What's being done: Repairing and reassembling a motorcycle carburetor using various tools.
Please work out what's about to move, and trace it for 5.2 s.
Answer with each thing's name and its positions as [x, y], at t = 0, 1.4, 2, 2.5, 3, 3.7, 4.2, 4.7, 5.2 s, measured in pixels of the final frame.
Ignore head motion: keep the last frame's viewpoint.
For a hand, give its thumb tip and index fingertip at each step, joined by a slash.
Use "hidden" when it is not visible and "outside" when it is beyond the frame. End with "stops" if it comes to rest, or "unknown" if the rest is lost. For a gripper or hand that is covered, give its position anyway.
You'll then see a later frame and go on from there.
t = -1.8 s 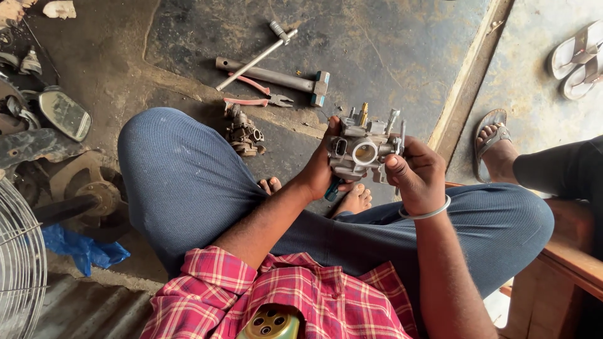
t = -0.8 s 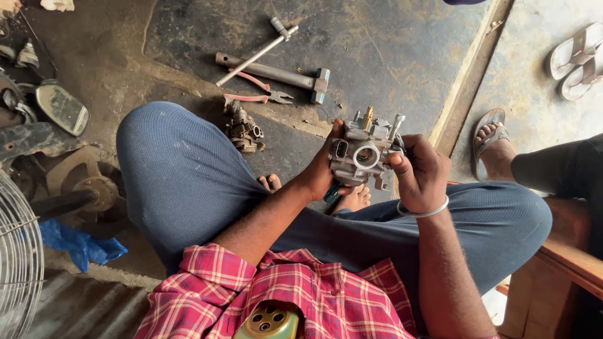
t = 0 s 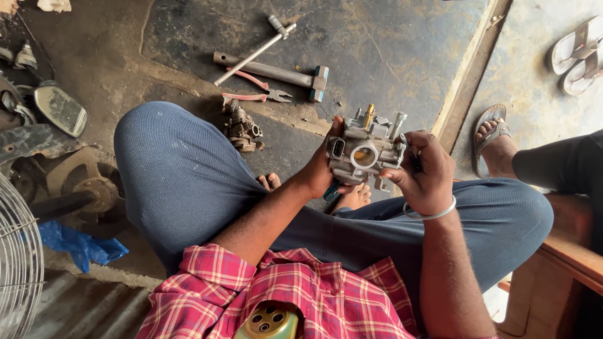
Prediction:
right hand: [378, 173]/[404, 140] [402, 150]/[395, 151] [394, 166]/[400, 148] [407, 152]/[398, 157] [382, 174]/[406, 136] [400, 156]/[395, 156] [382, 170]/[405, 138] [381, 166]/[400, 135] [400, 157]/[397, 149]

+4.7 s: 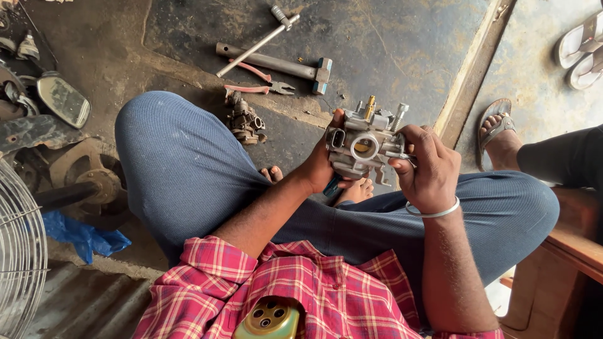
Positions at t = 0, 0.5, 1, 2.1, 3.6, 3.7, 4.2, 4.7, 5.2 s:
steel screwdriver shaft: [399, 156] hidden hidden hidden hidden hidden hidden hidden [445, 176]
left hand: [331, 110]/[380, 136] [337, 116]/[382, 141] [336, 116]/[381, 143] [331, 115]/[375, 146] [331, 110]/[380, 138] [332, 110]/[381, 139] [335, 118]/[381, 143] [331, 123]/[376, 133] [325, 114]/[369, 139]
right hand: [384, 161]/[403, 129] [403, 151]/[400, 143] [405, 147]/[397, 144] [406, 145]/[391, 151] [385, 154]/[402, 145] [380, 164]/[406, 134] [392, 165]/[401, 150] [404, 154]/[389, 156] [433, 207]/[429, 190]

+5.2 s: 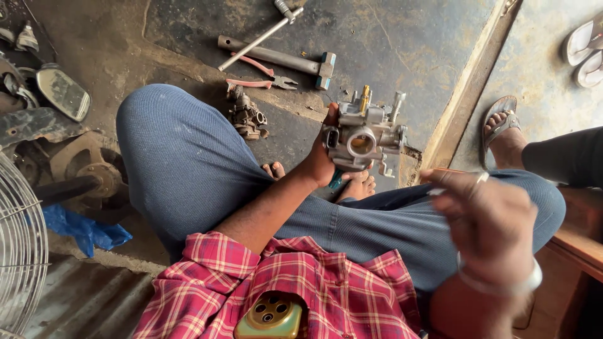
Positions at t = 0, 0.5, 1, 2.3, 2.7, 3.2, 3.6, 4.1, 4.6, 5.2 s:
silver carburetor body: [364, 139] [380, 138] [367, 134] [267, 64] [264, 62] [263, 62] [269, 62] [274, 63] [295, 74] [277, 65]
blue screwdriver handle: [336, 181] [340, 176] [333, 173] [310, 113] [307, 113] [306, 113] [309, 113] [304, 112] [323, 124] [312, 115]
steel screwdriver shaft: [452, 172] hidden hidden [367, 138] [356, 140] [350, 142] [346, 144] [329, 140] [340, 154] [331, 159]
small brass jet: [365, 96] [387, 92] [367, 90] hidden hidden hidden [242, 37] [235, 37] [267, 43] [247, 35]
left hand: [328, 108]/[373, 133] [340, 104]/[377, 131] [327, 99]/[369, 121] [242, 74]/[291, 71] [241, 73]/[287, 71] [236, 74]/[287, 69] [241, 71]/[292, 66] [231, 74]/[284, 65] [256, 77]/[310, 76] [250, 73]/[303, 72]

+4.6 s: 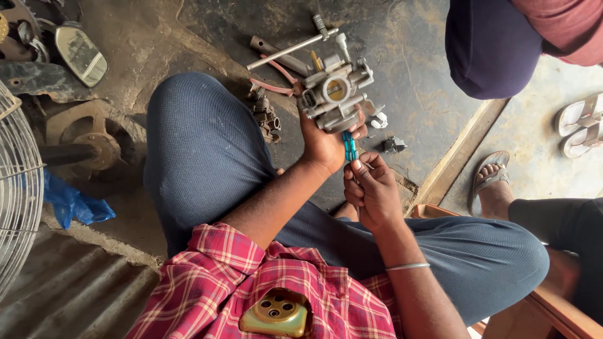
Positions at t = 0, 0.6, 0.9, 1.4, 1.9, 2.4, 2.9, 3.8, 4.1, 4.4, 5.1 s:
silver carburetor body: [334, 94] [319, 82] [319, 81] [327, 82] [331, 84] [336, 86] [387, 131] [389, 180] [385, 182] [389, 185] [389, 189]
blue screwdriver handle: [350, 146] [341, 136] [340, 135] [342, 135] [340, 135] [347, 143] [416, 158] [586, 196] [554, 203] [541, 219] [540, 225]
steel screwdriver shaft: [356, 177] [347, 180] [348, 180] [348, 179] [347, 178] [349, 181] [365, 186] [478, 186] [452, 193] [442, 193] [442, 197]
small brass jet: [316, 59] [299, 48] [297, 49] [306, 47] [310, 53] [318, 52] [390, 99] [407, 171] [405, 178] [403, 184] [404, 189]
left hand: [296, 88]/[349, 100] [291, 82]/[342, 94] [287, 81]/[341, 91] [288, 80]/[347, 92] [283, 81]/[338, 87] [308, 85]/[354, 101] [346, 111]/[373, 111] [394, 167]/[394, 154] [389, 167]/[389, 157] [392, 172]/[394, 160] [394, 178]/[397, 166]
right hand: [359, 162]/[359, 161] [342, 186]/[339, 188] [343, 185]/[342, 189] [343, 183]/[343, 189] [342, 180]/[342, 184] [349, 177]/[340, 182] [366, 166]/[360, 169] [591, 208]/outside outside/[559, 199] outside/[536, 215] outside/[533, 219]

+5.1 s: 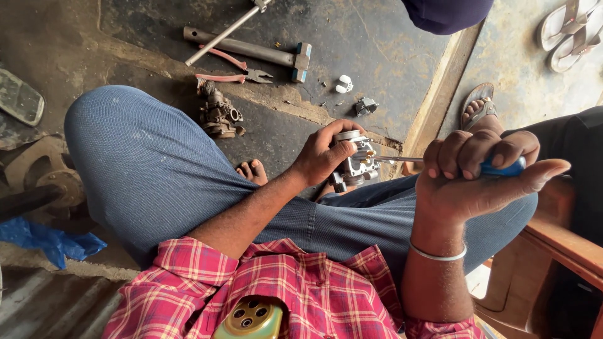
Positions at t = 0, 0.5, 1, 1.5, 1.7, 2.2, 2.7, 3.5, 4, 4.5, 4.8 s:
blue screwdriver handle: [499, 167] [502, 164] [499, 168] [500, 167] [499, 162] [493, 148] [466, 140] [461, 138] [463, 136] [470, 139] [474, 133]
steel screwdriver shaft: [398, 159] [399, 156] [395, 163] [394, 164] [394, 164] [396, 163] [392, 149] [388, 149] [388, 147] [393, 150] [394, 147]
left hand: [354, 148]/[359, 134] [353, 145]/[356, 132] [349, 150]/[356, 138] [348, 151]/[357, 140] [349, 153]/[358, 141] [348, 156]/[358, 145] [346, 140]/[350, 129] stops
right hand: [577, 170]/[491, 163] [576, 165]/[494, 161] [566, 164]/[492, 164] [567, 166]/[489, 164] [559, 153]/[489, 161] [550, 147]/[492, 144] [489, 140]/[512, 116] [494, 144]/[508, 115] [510, 147]/[513, 115] [511, 151]/[516, 127] [526, 142]/[532, 108]

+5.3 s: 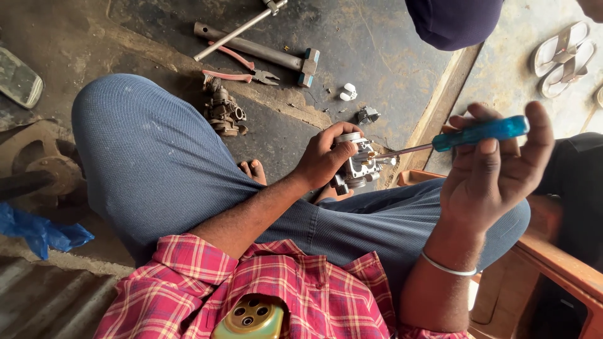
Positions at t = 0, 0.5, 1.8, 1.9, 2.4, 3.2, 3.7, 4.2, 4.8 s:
silver carburetor body: [357, 162] [358, 159] [357, 157] [357, 157] [357, 157] [357, 155] [354, 154] [355, 153] [284, 96]
blue screwdriver handle: [481, 133] [474, 126] [465, 119] [461, 108] [473, 124] [534, 143] [409, 152] [407, 149] [420, 119]
steel screwdriver shaft: [404, 152] [398, 148] [396, 143] [395, 142] [398, 146] [423, 161] hidden hidden hidden
small brass jet: [371, 158] [377, 147] [372, 149] [372, 148] [371, 149] [371, 147] [372, 146] [373, 147] [389, 126]
left hand: [356, 147]/[359, 135] [353, 145]/[359, 133] [352, 142]/[359, 130] [353, 143]/[359, 130] [354, 141]/[360, 130] [353, 140]/[360, 129] [353, 140]/[355, 124] [356, 141]/[356, 122] [264, 78]/[271, 62]
right hand: [488, 141]/[533, 109] [408, 144]/[428, 122] [401, 143]/[409, 124] [404, 142]/[414, 117] [401, 145]/[413, 136] [459, 146]/[471, 139] [381, 159]/[383, 149] [380, 154]/[385, 148] [393, 120]/[391, 122]

